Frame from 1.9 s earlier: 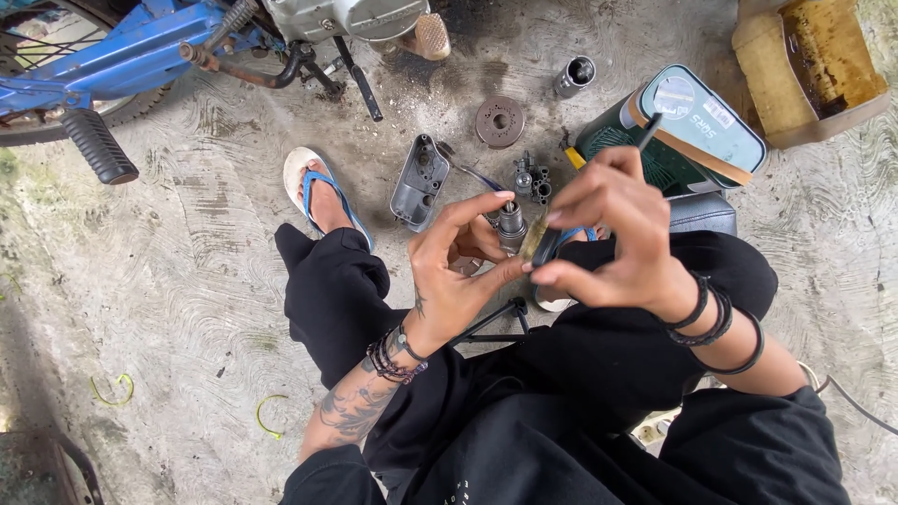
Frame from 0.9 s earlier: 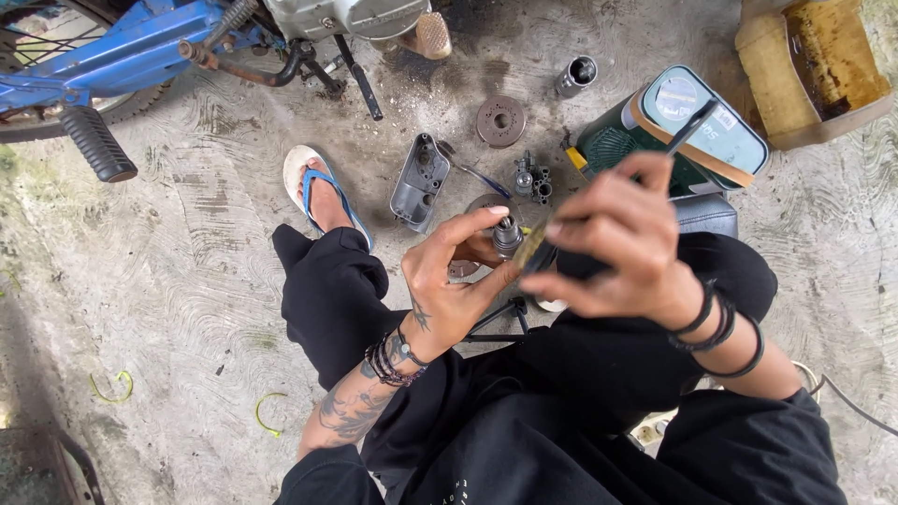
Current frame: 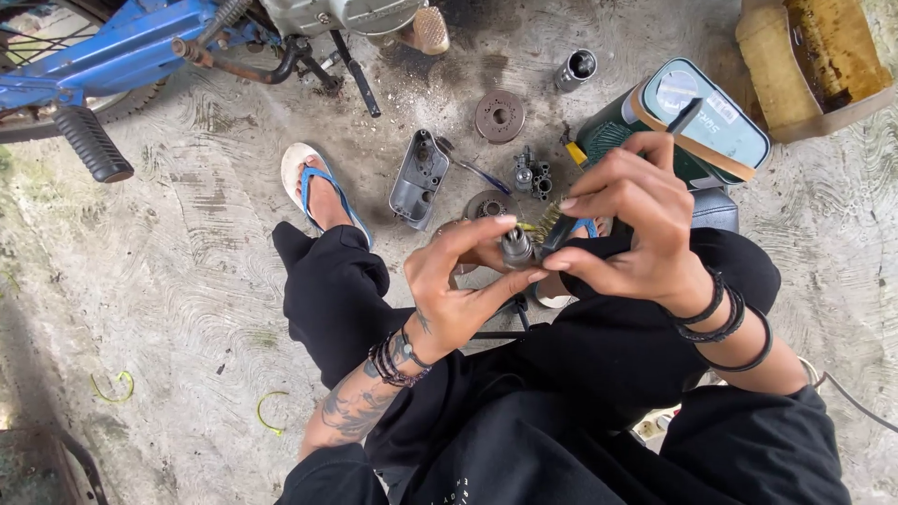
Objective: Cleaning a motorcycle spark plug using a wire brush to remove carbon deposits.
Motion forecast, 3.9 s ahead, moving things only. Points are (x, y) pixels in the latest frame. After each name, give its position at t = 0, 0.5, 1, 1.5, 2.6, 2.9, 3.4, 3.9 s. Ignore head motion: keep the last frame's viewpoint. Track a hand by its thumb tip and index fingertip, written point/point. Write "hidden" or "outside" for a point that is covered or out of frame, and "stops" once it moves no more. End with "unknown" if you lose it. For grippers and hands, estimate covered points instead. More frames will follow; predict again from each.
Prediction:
spark plug: (516, 247) (500, 218) (493, 212) (499, 233) (505, 229) (501, 230) stops
black-handled brass wire brush: (589, 203) (600, 220) (590, 199) (568, 229) (585, 225) (573, 227) stops
left hand: (534, 272)/(506, 221) (525, 245)/(506, 181) (509, 236)/(475, 152) (521, 275)/(492, 190) (525, 260)/(492, 182) (530, 271)/(489, 176) (530, 289)/(486, 176) (531, 302)/(494, 178)
right hand: (534, 257)/(571, 220) (568, 240)/(563, 195) (562, 208)/(563, 178) (541, 230)/(548, 233) (564, 231)/(552, 213) (544, 232)/(541, 213) stops

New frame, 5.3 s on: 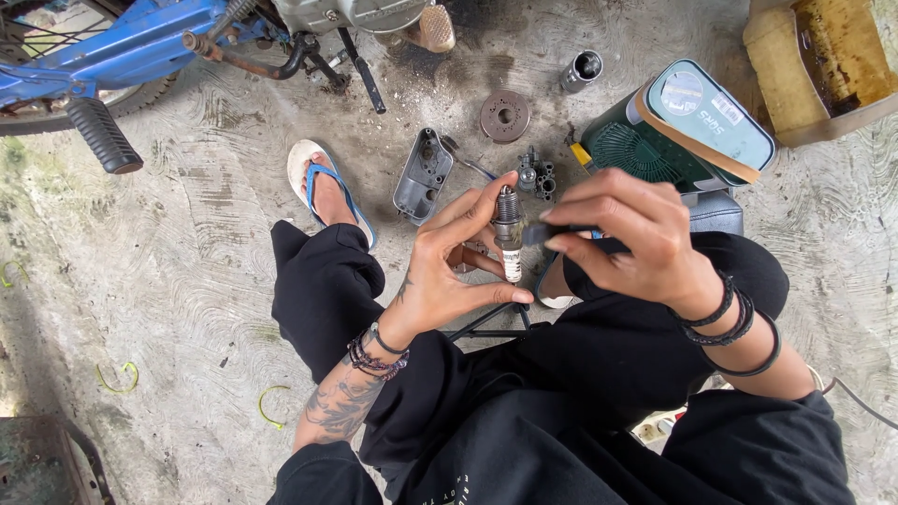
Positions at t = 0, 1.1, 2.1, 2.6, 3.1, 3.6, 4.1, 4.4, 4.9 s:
spark plug: (509, 234) (484, 211) (519, 232) (518, 245) stops
black-handled brass wire brush: (582, 231) (636, 192) (619, 187) (600, 197) (599, 217) (597, 218) (598, 218) (618, 200) (616, 213)
left hand: (535, 294)/(509, 175) (513, 285)/(474, 147) (534, 258)/(511, 188) (534, 268)/(516, 214) (529, 269)/(514, 220) (527, 263)/(515, 212) stops
right hand: (547, 231)/(545, 214) (599, 197)/(620, 178) (577, 237)/(603, 194) (542, 268)/(580, 225) (529, 296)/(567, 254) (517, 302)/(553, 260) (513, 300)/(548, 259) (528, 269)/(580, 236) (522, 285)/(563, 245)

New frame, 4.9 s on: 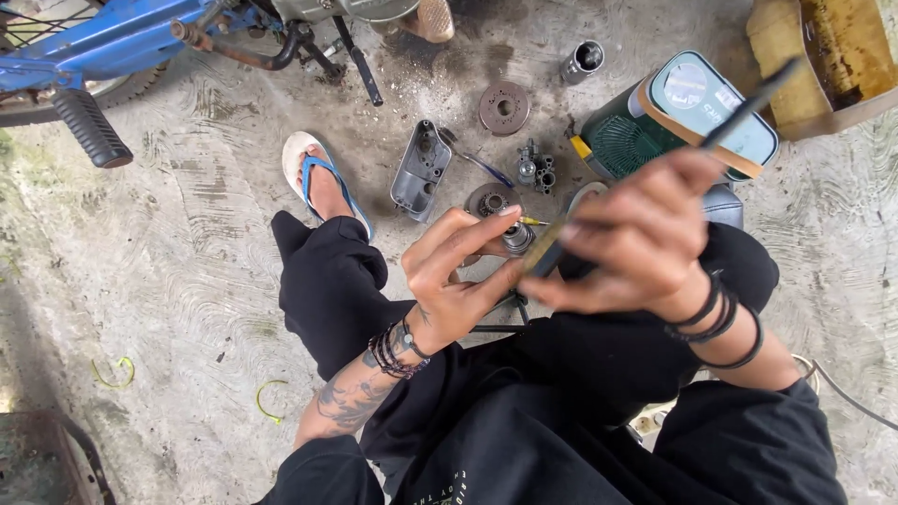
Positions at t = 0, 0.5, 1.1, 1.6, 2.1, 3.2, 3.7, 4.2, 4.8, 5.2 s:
spark plug: (518, 238) (510, 239) (513, 246) (510, 238) (509, 236) (512, 238) (511, 238) (505, 230) (516, 211) (526, 220)
black-handled brass wire brush: (619, 206) (635, 201) (637, 189) (622, 187) (631, 195) (609, 222) (604, 213) (604, 193) (629, 165) (597, 189)
left hand: (523, 257)/(512, 212) (521, 256)/(501, 214) (525, 259)/(474, 202) (518, 257)/(500, 214) (519, 254)/(498, 212) (523, 255)/(502, 213) (523, 253)/(504, 213) (522, 252)/(497, 204) (522, 244)/(505, 152) (532, 251)/(524, 199)
right hand: (523, 280)/(565, 239) (518, 263)/(572, 222) (536, 269)/(597, 221) (516, 263)/(570, 220) (512, 263)/(566, 224) (503, 295)/(538, 255) (512, 283)/(548, 242) (511, 264)/(553, 228) (597, 204)/(620, 169) (532, 257)/(579, 214)

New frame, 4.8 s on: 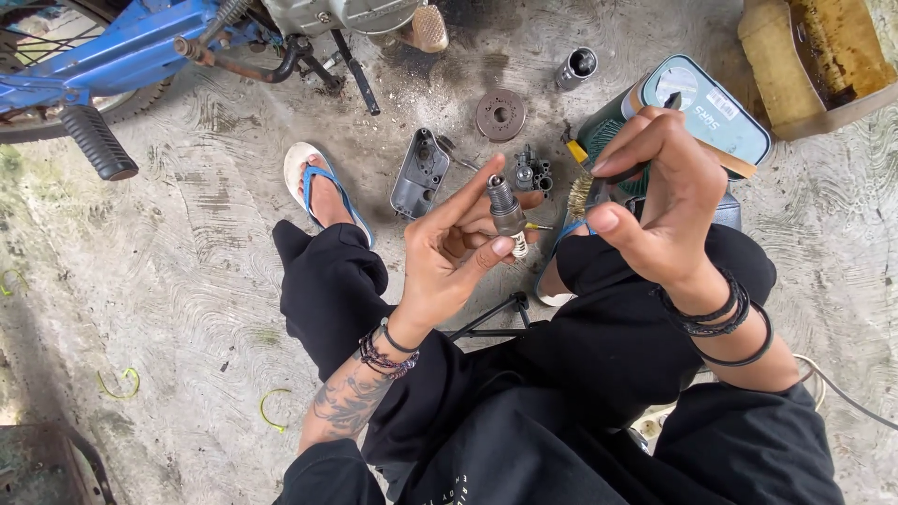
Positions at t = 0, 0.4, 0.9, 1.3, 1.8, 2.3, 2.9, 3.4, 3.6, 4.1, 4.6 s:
spark plug: (509, 217) (520, 226) (523, 242) (532, 254) (522, 221) (510, 225) (512, 227) (518, 239) (508, 236) (516, 235) (514, 257)
black-handled brass wire brush: (617, 171) (587, 195) (587, 197) (593, 227) (597, 177) (577, 168) (575, 188) (599, 151) (609, 173) (581, 200) (582, 188)
left hand: (516, 249)/(498, 160) (526, 256)/(518, 205) (526, 265)/(517, 221) (530, 274)/(531, 232) (524, 268)/(521, 192) (509, 250)/(505, 206) (511, 254)/(508, 209) (512, 265)/(514, 218) (489, 252)/(510, 217) (512, 263)/(512, 218) (515, 290)/(502, 251)
right hand: (587, 209)/(610, 175) (525, 262)/(570, 219) (536, 271)/(578, 233) (529, 310)/(574, 260) (564, 238)/(587, 184) (533, 233)/(567, 190) (528, 257)/(565, 220) (545, 218)/(583, 184) (595, 219)/(615, 169) (536, 285)/(570, 229) (533, 264)/(575, 219)

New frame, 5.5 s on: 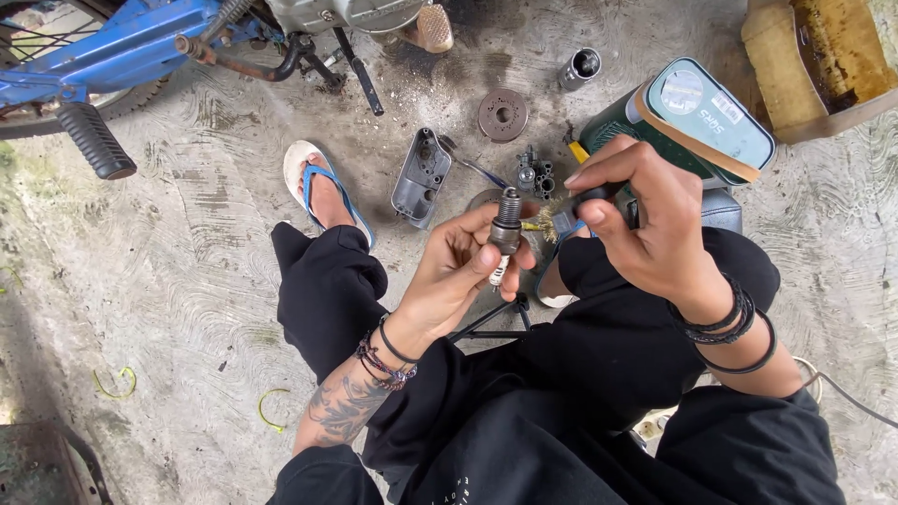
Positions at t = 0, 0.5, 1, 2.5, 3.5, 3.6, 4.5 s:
black-handled brass wire brush: (596, 199) (581, 231) (602, 228) (567, 240) (574, 232) (568, 236) (574, 231)
left hand: (499, 251)/(530, 210) (521, 245)/(527, 230) (527, 246)/(519, 229) (554, 255)/(531, 217) (522, 244)/(514, 223) (523, 242)/(519, 219) (519, 249)/(526, 238)
right hand: (573, 204)/(583, 184) (553, 233)/(559, 214) (579, 223)/(584, 206) (537, 243)/(545, 228) (549, 230)/(554, 217) (544, 234)/(552, 222) (548, 229)/(555, 213)

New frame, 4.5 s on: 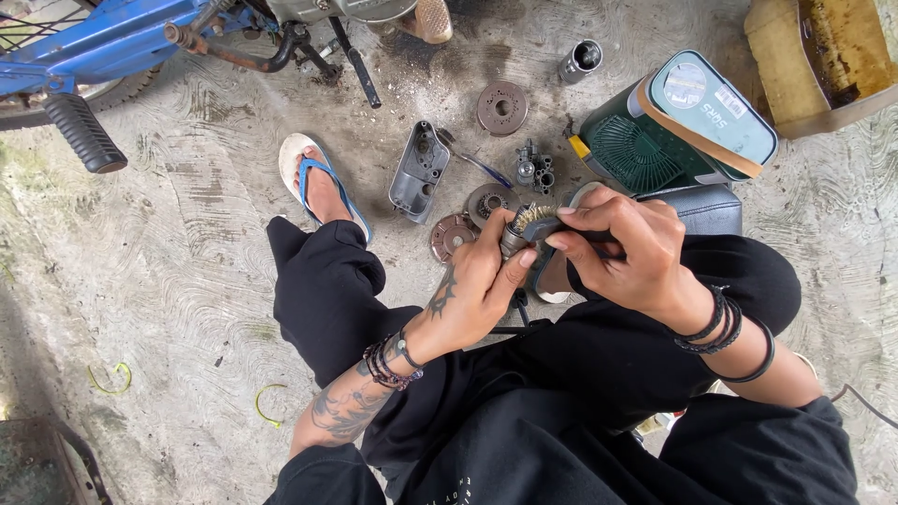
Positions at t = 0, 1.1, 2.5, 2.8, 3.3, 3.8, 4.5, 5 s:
spark plug: (512, 238) (509, 244) (513, 226) (514, 226) (509, 239) (506, 233) (503, 226) (522, 223)
black-handled brass wire brush: (578, 229) (598, 228) (558, 246) (564, 239) (588, 233) (566, 235) (583, 221) (624, 208)
left hand: (522, 246)/(529, 235) (493, 238)/(539, 248) (507, 242)/(515, 230) (487, 249)/(521, 240) (491, 251)/(524, 256) (521, 233)/(517, 215) (524, 225)/(505, 204) (520, 230)/(535, 190)
right hand: (551, 226)/(559, 209) (574, 235)/(584, 207) (532, 244)/(536, 238) (544, 242)/(547, 233) (564, 230)/(568, 207) (546, 228)/(547, 221) (560, 211)/(565, 207) (570, 213)/(576, 159)

